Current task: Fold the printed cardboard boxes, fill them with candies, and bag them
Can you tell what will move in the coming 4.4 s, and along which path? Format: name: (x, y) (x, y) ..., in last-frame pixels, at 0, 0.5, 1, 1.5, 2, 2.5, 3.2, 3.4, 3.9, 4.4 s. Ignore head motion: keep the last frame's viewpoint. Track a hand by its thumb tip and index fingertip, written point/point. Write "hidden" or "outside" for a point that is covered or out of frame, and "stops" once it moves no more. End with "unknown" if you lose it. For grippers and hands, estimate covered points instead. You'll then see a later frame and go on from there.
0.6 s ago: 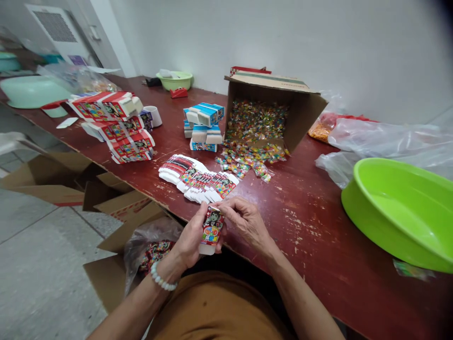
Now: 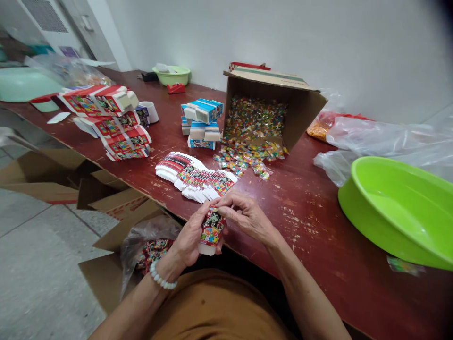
red printed candy box: (212, 230) (219, 268) (207, 236) (218, 230) (209, 236) (206, 237) (202, 234) (178, 234) hidden hidden
red printed candy box: (224, 183) (224, 183) (224, 183) (224, 183) (224, 183) (224, 183) (224, 183) (224, 183) (227, 186) (211, 236)
small clear candy packet: hidden (267, 172) (253, 190) (227, 206) hidden hidden hidden hidden hidden hidden
left hand: (213, 202)/(227, 208) (219, 247)/(221, 244) (216, 242)/(218, 233) (224, 238)/(228, 215) (212, 210)/(224, 219) (204, 201)/(225, 204) (207, 208)/(218, 203) (181, 215)/(187, 210) (176, 207)/(174, 195) (219, 232)/(229, 234)
right hand: (219, 210)/(216, 213) (265, 171)/(267, 166) (255, 186)/(258, 183) (231, 203)/(234, 201) (221, 215)/(219, 202) (215, 220)/(212, 221) (206, 231)/(205, 221) (220, 196)/(221, 188) (231, 180)/(238, 177) (219, 209)/(219, 202)

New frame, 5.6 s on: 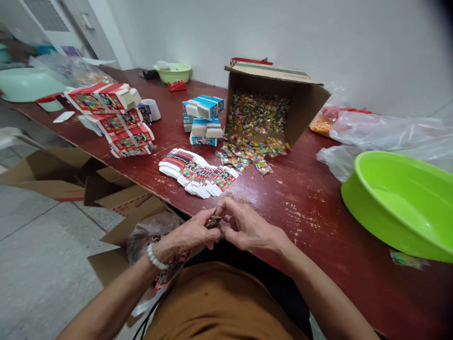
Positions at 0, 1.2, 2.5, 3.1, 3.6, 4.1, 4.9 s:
red printed candy box: (214, 220) (223, 204) (219, 217) (220, 217) (222, 229) (195, 266) (215, 226)
left hand: (222, 237)/(228, 227) (226, 208)/(213, 189) (217, 192)/(228, 209) (220, 195)/(229, 216) (224, 209)/(230, 205) (193, 270)/(197, 260) (219, 208)/(226, 212)
right hand: (229, 228)/(219, 220) (225, 198)/(232, 187) (225, 201)/(226, 206) (226, 200)/(223, 201) (230, 205)/(225, 205) (264, 171)/(269, 170) (234, 203)/(230, 201)

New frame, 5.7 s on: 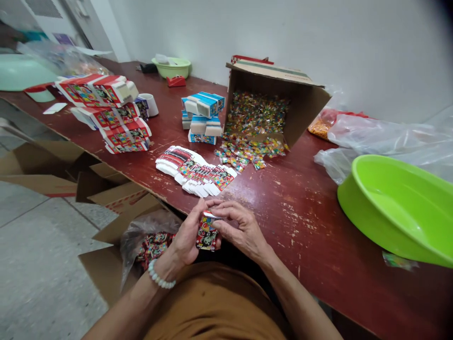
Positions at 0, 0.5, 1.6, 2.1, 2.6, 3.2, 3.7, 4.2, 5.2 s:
red printed candy box: (224, 178) (224, 178) (224, 181) (217, 230) (210, 224) (214, 223) (210, 230) (209, 228) (207, 254)
left hand: (209, 201)/(222, 202) (205, 201)/(225, 207) (156, 195)/(154, 187) (224, 248)/(236, 242) (226, 233)/(226, 235) (217, 217)/(209, 201) (215, 210)/(207, 202) (205, 196)/(224, 200) (207, 241)/(208, 240)
right hand: (215, 221)/(209, 216) (210, 214)/(212, 217) (230, 175)/(238, 172) (221, 209)/(219, 200) (217, 218)/(211, 211) (221, 208)/(221, 203) (219, 210)/(219, 210) (213, 209)/(213, 211) (238, 169)/(234, 162)

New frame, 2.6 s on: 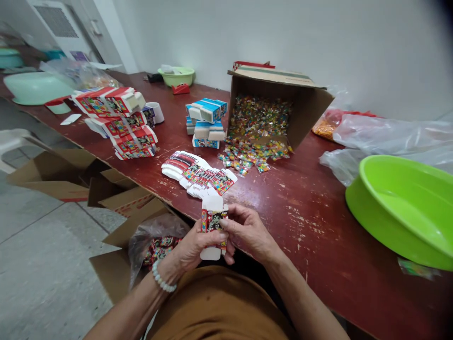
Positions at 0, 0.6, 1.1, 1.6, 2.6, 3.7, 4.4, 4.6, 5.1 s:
red printed candy box: (214, 228) (218, 226) (214, 233) (213, 231) (211, 256) (216, 227) (211, 235) (208, 235) (206, 234)
small clear candy packet: hidden hidden hidden (243, 171) (242, 169) (219, 214) hidden hidden hidden
left hand: (229, 236)/(230, 238) (221, 220)/(213, 205) (219, 214)/(211, 206) (209, 200)/(228, 203) (212, 244)/(213, 244) (221, 235)/(224, 221) (217, 214)/(224, 217) (209, 205)/(223, 216) (206, 205)/(226, 213)
right hand: (220, 222)/(215, 215) (225, 211)/(225, 206) (222, 213)/(223, 214) (217, 212)/(217, 214) (241, 172)/(238, 165) (223, 217)/(222, 211) (215, 217)/(215, 213) (217, 220)/(211, 217) (210, 217)/(213, 219)

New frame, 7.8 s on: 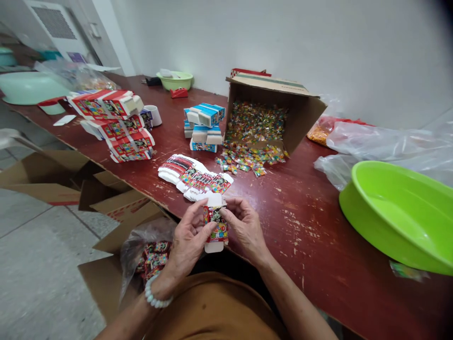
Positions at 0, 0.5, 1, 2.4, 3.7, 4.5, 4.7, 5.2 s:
red printed candy box: (215, 226) (217, 238) (212, 237) (194, 257) (215, 238) (206, 237) (195, 233) hidden
left hand: (218, 222)/(206, 201) (220, 219)/(218, 215) (209, 207)/(228, 219) (203, 259)/(205, 251) (219, 216)/(222, 213) (214, 214)/(224, 207) (196, 214)/(208, 206) (147, 219)/(148, 215)
right hand: (221, 210)/(226, 203) (222, 216)/(223, 213) (218, 215)/(218, 218) (266, 175)/(267, 178) (223, 220)/(222, 220) (214, 227)/(212, 226) (208, 224)/(207, 215) (217, 187)/(230, 179)

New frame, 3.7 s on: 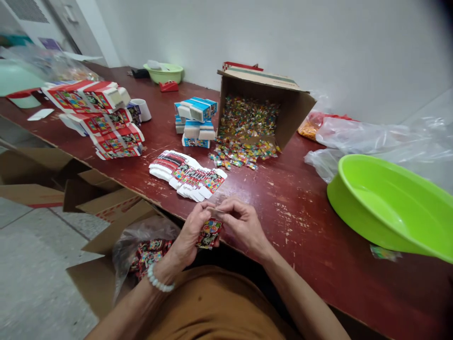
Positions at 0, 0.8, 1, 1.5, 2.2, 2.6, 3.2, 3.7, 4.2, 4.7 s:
red printed candy box: (210, 232) (200, 232) (188, 229) hidden hidden hidden hidden hidden hidden hidden
red printed candy box: (214, 180) (214, 180) (214, 180) (217, 182) (208, 217) (209, 220) (211, 218) (209, 224) (202, 227) (204, 218)
left hand: (213, 211)/(216, 208) (208, 209)/(218, 202) (190, 210)/(201, 202) (138, 217)/(140, 213) (213, 213)/(225, 214) (225, 226)/(224, 227) (215, 211)/(199, 194) (211, 207)/(210, 206) (203, 199)/(213, 200) (201, 191)/(213, 188)
right hand: (217, 215)/(216, 215) (208, 222)/(206, 221) (202, 219)/(201, 210) (211, 184)/(224, 175) (221, 193)/(220, 192) (220, 193)/(216, 191) (215, 199)/(216, 193) (215, 204)/(216, 200) (212, 205)/(212, 211) (210, 201)/(211, 203)

